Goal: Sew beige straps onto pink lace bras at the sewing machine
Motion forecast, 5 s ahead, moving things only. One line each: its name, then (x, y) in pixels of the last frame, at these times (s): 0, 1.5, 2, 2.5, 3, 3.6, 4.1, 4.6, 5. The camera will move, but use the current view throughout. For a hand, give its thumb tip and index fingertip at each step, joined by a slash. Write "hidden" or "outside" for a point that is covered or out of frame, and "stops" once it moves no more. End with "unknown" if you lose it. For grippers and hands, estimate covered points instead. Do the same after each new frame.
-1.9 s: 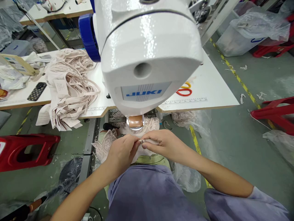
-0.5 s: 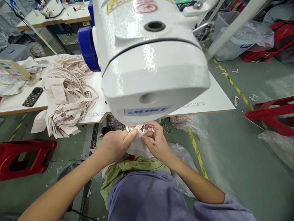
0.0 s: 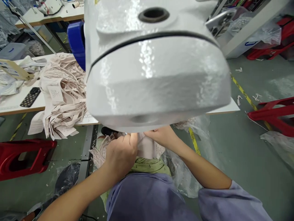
pink lace bra: (146, 146) (144, 145) (131, 184) (124, 158) (128, 161) (131, 161) (135, 160) (144, 158) (144, 162)
red and yellow scissors: (185, 104) (185, 104) (185, 104) (185, 104) (185, 104) (185, 104) (185, 104) (181, 94) (182, 108)
left hand: (132, 140)/(135, 133) (126, 140)/(123, 134) (123, 161)/(121, 171) (118, 148)/(121, 152) (118, 152)/(123, 151) (123, 150)/(126, 152) (125, 148)/(128, 152) stops
right hand: (144, 127)/(140, 128) (143, 127)/(142, 119) (132, 182)/(129, 172) (123, 152)/(123, 150) (122, 151)/(122, 149) (126, 149)/(127, 147) (128, 150)/(125, 149) (182, 98)/(177, 91) (184, 108)/(182, 102)

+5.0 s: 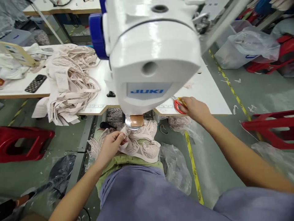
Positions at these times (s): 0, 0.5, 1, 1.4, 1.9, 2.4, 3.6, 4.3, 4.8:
pink lace bra: (139, 148) (133, 149) (130, 148) (127, 148) (131, 145) (132, 150) (146, 131) (148, 130) (142, 129)
red and yellow scissors: (179, 104) (143, 149) (145, 151) (136, 148) (149, 149) hidden hidden hidden hidden
left hand: (124, 133)/(126, 140) (125, 135)/(129, 139) (122, 132)/(122, 141) (123, 133)/(125, 140) (118, 132)/(120, 133) (114, 130)/(116, 133) (134, 126)/(136, 122) (134, 124)/(135, 121) (128, 126)/(129, 122)
right hand: (181, 106)/(180, 101) (144, 153)/(141, 142) (146, 154)/(143, 145) (139, 152)/(136, 141) (150, 149)/(147, 142) (167, 105)/(168, 105) (140, 107)/(141, 107) stops

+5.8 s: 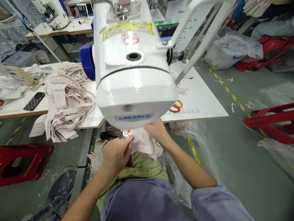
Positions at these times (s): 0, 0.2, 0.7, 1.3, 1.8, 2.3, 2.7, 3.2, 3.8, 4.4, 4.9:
pink lace bra: (145, 142) (143, 144) (142, 169) (155, 183) (142, 154) (132, 159) (123, 167) (121, 164) (129, 169) (131, 169) (133, 167)
left hand: (130, 142)/(132, 138) (128, 142)/(131, 136) (136, 161)/(135, 164) (144, 219)/outside (111, 140)/(111, 141) (111, 155)/(111, 159) (98, 168)/(98, 174) (94, 161)/(91, 155) (125, 156)/(127, 157) (125, 158)/(128, 157) (126, 159)/(129, 157)
right hand: (139, 119)/(139, 120) (141, 121)/(139, 122) (147, 178)/(145, 175) (158, 158)/(149, 155) (168, 156)/(168, 160) (142, 145)/(141, 140) (128, 153)/(132, 157) (121, 146)/(122, 150) (130, 151)/(131, 148) (130, 154)/(130, 151) (131, 154)/(131, 152)

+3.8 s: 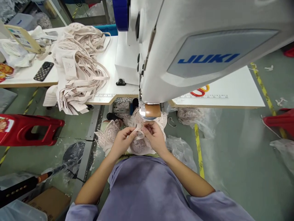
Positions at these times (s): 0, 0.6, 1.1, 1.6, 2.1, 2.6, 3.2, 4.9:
pink lace bra: (140, 144) (143, 144) (144, 143) (150, 147) (150, 148) (148, 146) (147, 147) (151, 146)
left hand: (137, 132)/(139, 134) (138, 134)/(140, 133) (139, 135)/(140, 133) (143, 136)/(143, 134) (145, 136)/(144, 136) (144, 136)/(145, 136) (142, 137)/(144, 137) (148, 129)/(144, 126)
right hand: (143, 128)/(143, 125) (143, 131)/(143, 128) (144, 131)/(144, 129) (143, 134)/(144, 130) (144, 134)/(144, 129) (147, 131)/(146, 129) (152, 138)/(148, 130) (182, 61)/(184, 56)

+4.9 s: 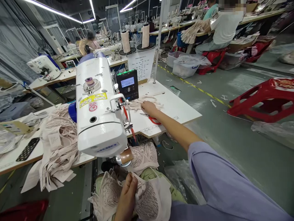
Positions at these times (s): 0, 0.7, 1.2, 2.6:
pink lace bra: (145, 196) (149, 207) (146, 212) (146, 195)
beige strap: (139, 106) (143, 169) (146, 170) (141, 180)
left hand: (134, 176)/(134, 171) (139, 188)/(137, 174) (144, 187)/(141, 201) (140, 191)/(138, 194)
right hand: (140, 108)/(141, 105) (141, 156)/(143, 157) (146, 150)/(150, 153) (138, 176)/(136, 181)

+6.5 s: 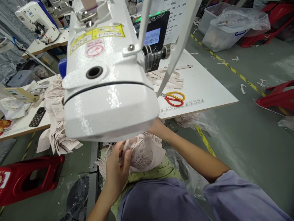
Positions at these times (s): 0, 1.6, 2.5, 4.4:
pink lace bra: (145, 153) (149, 150) (143, 151) (138, 166)
left hand: (128, 151)/(126, 140) (136, 150)/(130, 137) (126, 146)/(120, 139) unknown
right hand: (135, 119)/(135, 120) (137, 117)/(136, 115) (142, 134)/(142, 130) (146, 171)/(142, 164)

